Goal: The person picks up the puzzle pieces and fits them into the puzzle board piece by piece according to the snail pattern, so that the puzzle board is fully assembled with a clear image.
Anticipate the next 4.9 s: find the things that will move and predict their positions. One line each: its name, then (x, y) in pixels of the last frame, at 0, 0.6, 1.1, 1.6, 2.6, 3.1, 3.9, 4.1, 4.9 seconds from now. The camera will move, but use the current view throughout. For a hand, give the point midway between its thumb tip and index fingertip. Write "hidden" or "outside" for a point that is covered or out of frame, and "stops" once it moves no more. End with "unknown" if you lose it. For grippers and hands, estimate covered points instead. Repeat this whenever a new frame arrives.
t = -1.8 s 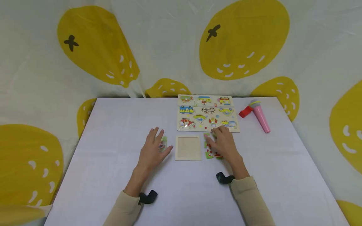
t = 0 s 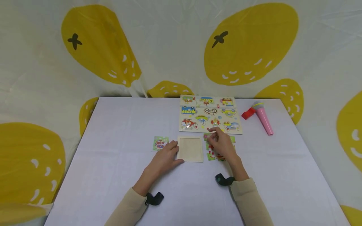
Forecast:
pink and green corner puzzle piece: (207, 137) (192, 140) (183, 142) stops
right hand: (212, 136) (196, 139) (189, 142) (188, 142) (194, 138) (210, 136) (227, 138) stops

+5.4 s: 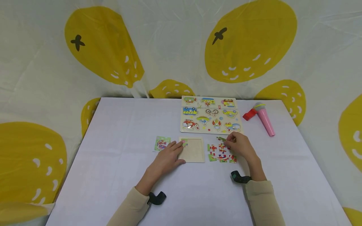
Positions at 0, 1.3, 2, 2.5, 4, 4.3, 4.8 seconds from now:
green edge puzzle piece: (221, 139) (191, 142) stops
left hand: (188, 155) (191, 154) (196, 154) (195, 153) unknown
right hand: (230, 143) (199, 141) (199, 142) (197, 143) (234, 133) (238, 137) (239, 141)

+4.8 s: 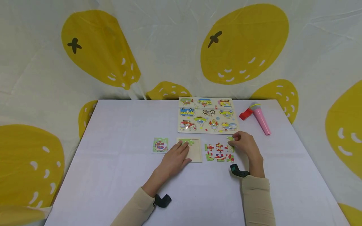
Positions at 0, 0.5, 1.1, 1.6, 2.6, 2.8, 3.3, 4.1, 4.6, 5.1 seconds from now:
green corner puzzle piece: (231, 140) (230, 138) (228, 135) (211, 137) (196, 142) stops
right hand: (235, 140) (236, 139) (233, 134) (217, 135) (202, 140) (201, 141) (198, 143) (197, 143) (197, 144) (203, 140)

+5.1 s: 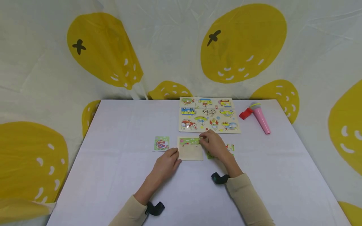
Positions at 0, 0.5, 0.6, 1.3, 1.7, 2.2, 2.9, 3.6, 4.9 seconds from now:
green and red edge puzzle piece: (208, 146) (208, 146) (208, 146) (209, 146) (206, 143) (193, 144) (184, 147) stops
right hand: (203, 139) (212, 144) (213, 145) (213, 146) (211, 142) (199, 143) (189, 147) (187, 148) (206, 143)

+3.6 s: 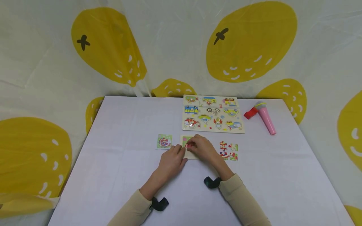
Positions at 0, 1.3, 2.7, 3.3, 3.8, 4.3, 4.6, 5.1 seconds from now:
red patterned center puzzle piece: (223, 146) hidden (224, 144) (219, 142) (204, 143) (192, 145) stops
right hand: (191, 147) (209, 143) (226, 144) (223, 139) (210, 138) (198, 142) (197, 143) (194, 146)

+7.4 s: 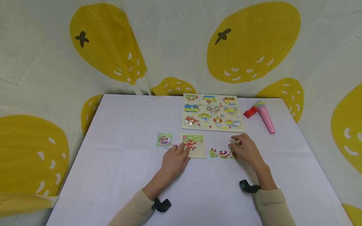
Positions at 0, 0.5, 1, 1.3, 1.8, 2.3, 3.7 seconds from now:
pale green and red edge puzzle piece: (233, 146) (233, 145) (234, 145) (233, 144) (223, 140) (208, 141) (199, 145)
right hand: (236, 142) (240, 146) (240, 145) (241, 143) (231, 139) (216, 139) (202, 146)

